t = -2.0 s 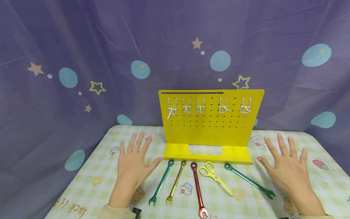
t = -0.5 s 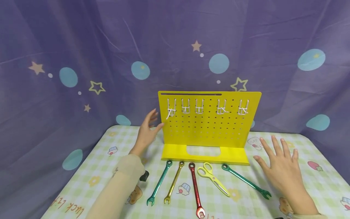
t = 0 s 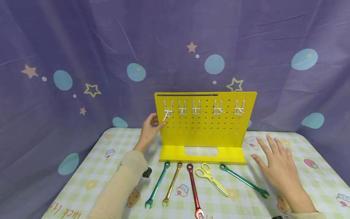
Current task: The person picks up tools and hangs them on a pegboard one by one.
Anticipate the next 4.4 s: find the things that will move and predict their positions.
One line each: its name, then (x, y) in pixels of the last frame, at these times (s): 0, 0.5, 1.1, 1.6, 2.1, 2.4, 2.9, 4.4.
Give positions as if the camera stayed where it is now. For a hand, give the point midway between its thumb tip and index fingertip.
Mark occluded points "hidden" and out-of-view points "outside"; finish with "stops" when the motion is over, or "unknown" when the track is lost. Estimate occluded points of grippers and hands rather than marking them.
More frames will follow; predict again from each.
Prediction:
green combination wrench: (244, 180) (244, 180) (244, 180) (244, 180) (244, 179) (242, 182) (244, 173) (248, 134)
right hand: (250, 146) (246, 149) (236, 166) (236, 176) (239, 180) (238, 182) (240, 174) (244, 136)

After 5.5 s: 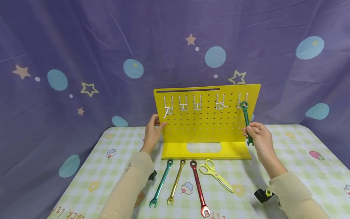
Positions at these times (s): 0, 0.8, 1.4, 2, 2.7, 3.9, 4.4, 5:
green combination wrench: (247, 123) (243, 121) (239, 118) stops
right hand: (244, 125) (238, 123) (236, 121) (239, 127) (227, 143) (213, 174) (211, 176) (213, 177)

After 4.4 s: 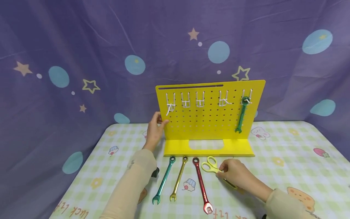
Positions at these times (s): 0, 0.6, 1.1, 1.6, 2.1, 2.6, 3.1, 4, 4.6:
yellow scissors: (219, 172) (220, 170) (222, 164) (223, 151) (227, 144) (231, 133) (234, 123) (226, 114) (225, 113)
right hand: (214, 174) (216, 174) (219, 167) (218, 154) (222, 146) (227, 135) (229, 126) (220, 116) (220, 115)

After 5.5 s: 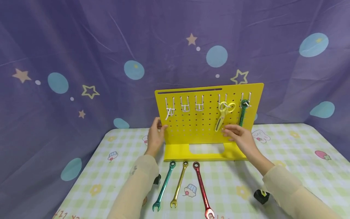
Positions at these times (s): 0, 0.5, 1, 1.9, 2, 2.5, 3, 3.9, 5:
red combination wrench: (202, 189) (202, 189) (202, 189) (202, 189) (202, 189) (202, 189) (203, 190) (207, 185) (207, 179)
right hand: (221, 128) (213, 145) (207, 163) (198, 178) (196, 179) (195, 178) (195, 178) (196, 179) (198, 172)

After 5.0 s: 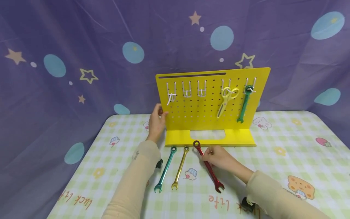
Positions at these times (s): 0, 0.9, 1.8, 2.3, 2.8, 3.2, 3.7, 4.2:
red combination wrench: (208, 165) (205, 151) (204, 130) (204, 120) (204, 115) (204, 113) (201, 112) (202, 110)
right hand: (199, 159) (198, 145) (198, 126) (197, 117) (198, 112) (198, 109) (195, 107) (196, 106)

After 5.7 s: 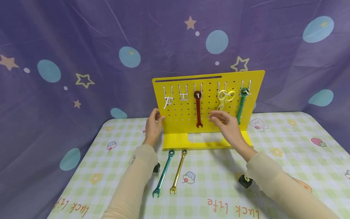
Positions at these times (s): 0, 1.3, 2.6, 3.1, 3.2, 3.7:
left hand: (159, 115) (160, 116) (159, 117) (154, 124) (156, 126) (169, 143)
right hand: (207, 115) (243, 113) (245, 106) stops

